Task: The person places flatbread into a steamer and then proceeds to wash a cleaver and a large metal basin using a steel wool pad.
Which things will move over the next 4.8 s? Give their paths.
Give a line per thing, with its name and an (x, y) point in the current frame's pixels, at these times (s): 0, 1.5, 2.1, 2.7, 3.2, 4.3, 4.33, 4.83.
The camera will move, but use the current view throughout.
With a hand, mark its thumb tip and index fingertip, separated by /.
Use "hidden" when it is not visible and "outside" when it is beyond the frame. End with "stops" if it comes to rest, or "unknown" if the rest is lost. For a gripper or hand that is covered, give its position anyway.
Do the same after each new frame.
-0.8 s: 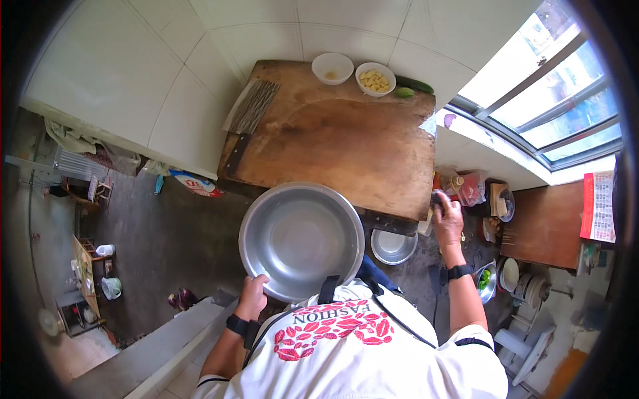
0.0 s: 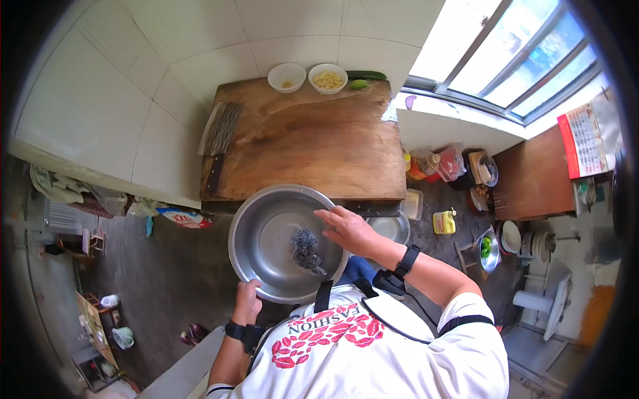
large metal basin: (289, 243) (421, 264) (457, 262) (450, 263) (427, 258) (422, 253) stops
steel wool pad: (306, 249) (429, 276) (459, 273) (452, 270) (429, 265) (424, 259) stops
left hand: (259, 282)/(261, 275) (380, 281)/(381, 275) (439, 248)/(434, 246) (402, 283)/(393, 283) (398, 304)/(392, 290) (397, 299)/(391, 285) (397, 299)/(391, 285) (410, 276)/(399, 271)
right hand: (330, 233)/(322, 211) (449, 283)/(443, 276) (461, 289)/(459, 290) (459, 281)/(456, 280) (436, 273)/(433, 270) (431, 278)/(432, 274) (431, 281)/(430, 278) (458, 315)/(456, 313)

